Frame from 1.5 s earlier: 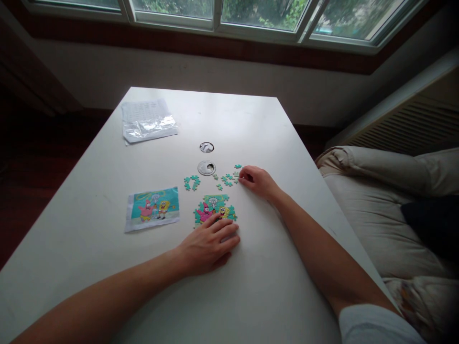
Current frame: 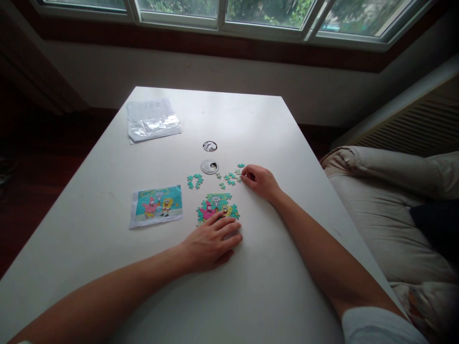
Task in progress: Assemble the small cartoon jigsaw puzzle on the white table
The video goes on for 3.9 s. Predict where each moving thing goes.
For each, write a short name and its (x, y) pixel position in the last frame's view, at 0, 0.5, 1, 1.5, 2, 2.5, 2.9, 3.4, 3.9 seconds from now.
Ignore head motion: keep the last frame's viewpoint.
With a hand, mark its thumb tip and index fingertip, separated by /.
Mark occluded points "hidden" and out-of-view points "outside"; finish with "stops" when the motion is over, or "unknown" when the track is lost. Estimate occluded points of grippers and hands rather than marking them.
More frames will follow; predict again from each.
right hand: (243, 177)/(244, 178) (243, 177)/(243, 178) (243, 177)/(244, 177) (250, 169)/(249, 170) (233, 177)/(233, 173) (234, 179)/(230, 174) (234, 179)/(232, 177) (231, 180)/(230, 174) (232, 181)/(230, 171)

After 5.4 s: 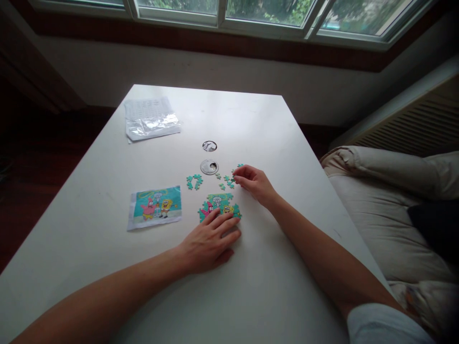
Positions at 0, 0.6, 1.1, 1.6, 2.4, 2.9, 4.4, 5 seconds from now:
partly assembled cartoon jigsaw puzzle: (219, 209) (220, 209) (221, 210) (227, 214) stops
small green jigsaw piece: (234, 179) (232, 181) (231, 181) (224, 188) (215, 200) stops
left hand: (233, 251)/(241, 235) (233, 251)/(241, 234) (232, 251)/(241, 234) (233, 265)/(244, 242) (235, 275)/(249, 245) (235, 268)/(247, 244) stops
right hand: (235, 179)/(235, 176) (233, 180)/(232, 178) (231, 181)/(230, 179) (227, 189)/(225, 188) (218, 199)/(215, 200) (219, 200)/(213, 201) (218, 202)/(214, 201) (221, 195)/(215, 198)

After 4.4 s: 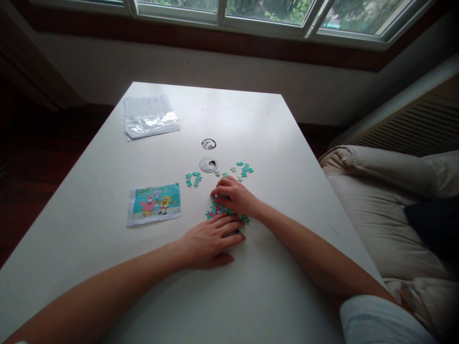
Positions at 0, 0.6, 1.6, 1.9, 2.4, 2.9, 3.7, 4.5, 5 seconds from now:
small green jigsaw piece: (214, 198) (215, 196) (215, 198) (220, 187) (227, 180) (226, 176) hidden hidden hidden
right hand: (216, 199)/(212, 198) (219, 192)/(213, 195) (219, 199)/(215, 200) (223, 188)/(220, 187) (230, 180)/(227, 182) (226, 178)/(226, 174) (225, 183)/(222, 181) (233, 179)/(222, 176) (227, 184)/(226, 181)

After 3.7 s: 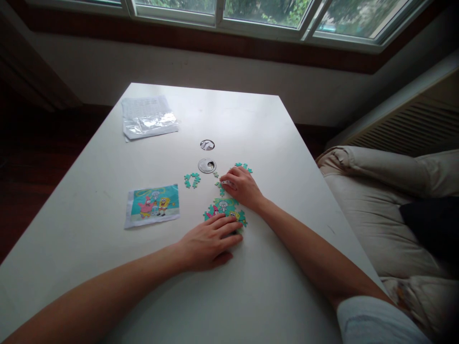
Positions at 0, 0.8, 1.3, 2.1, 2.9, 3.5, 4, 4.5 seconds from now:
small green jigsaw piece: (223, 183) (224, 181) (225, 182) (212, 202) stops
right hand: (224, 184)/(220, 182) (231, 180)/(221, 177) (225, 185)/(224, 182) (215, 199)/(211, 204) (217, 203)/(212, 202) (218, 202)/(212, 204) (218, 200)/(217, 201) (217, 200)/(212, 202)

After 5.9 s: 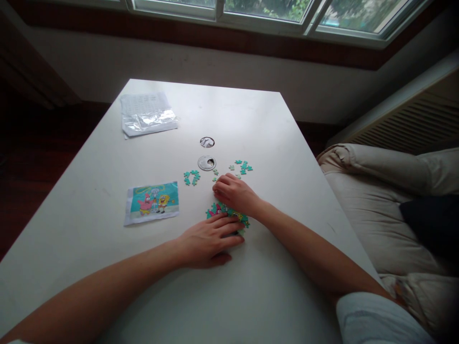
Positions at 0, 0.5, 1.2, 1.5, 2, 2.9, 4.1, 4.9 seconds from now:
partly assembled cartoon jigsaw puzzle: (227, 214) (226, 212) (219, 210) (219, 210) (220, 211) (217, 207) (210, 203) (208, 202)
teal jigsaw piece: hidden hidden (243, 171) (243, 171) (240, 169) (238, 173) (230, 176) (227, 180)
left hand: (230, 259)/(243, 243) (231, 255)/(243, 240) (228, 241)/(235, 236) (228, 241)/(235, 235) (228, 242)/(237, 235) (227, 238)/(236, 230) (222, 230)/(230, 223) (222, 229)/(230, 221)
right hand: (216, 193)/(215, 194) (222, 187)/(215, 187) (252, 172)/(249, 173) (246, 168)/(243, 165) (237, 170)/(237, 166) (238, 174)/(236, 173) (231, 178)/(227, 176) (225, 183)/(225, 179)

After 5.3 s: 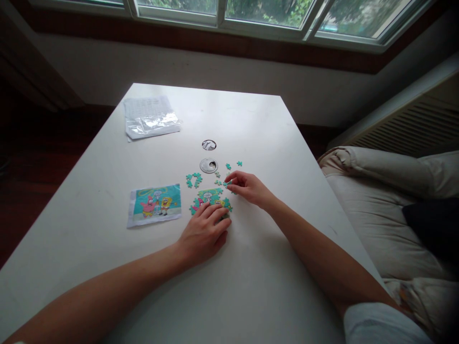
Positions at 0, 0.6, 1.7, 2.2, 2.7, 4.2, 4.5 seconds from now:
teal jigsaw piece: (227, 184) (230, 192) (226, 188) (224, 189) (222, 189) (221, 193) (219, 193)
left hand: (224, 231)/(232, 224) (224, 231)/(232, 224) (224, 226)/(223, 228) (221, 225)/(224, 219) stops

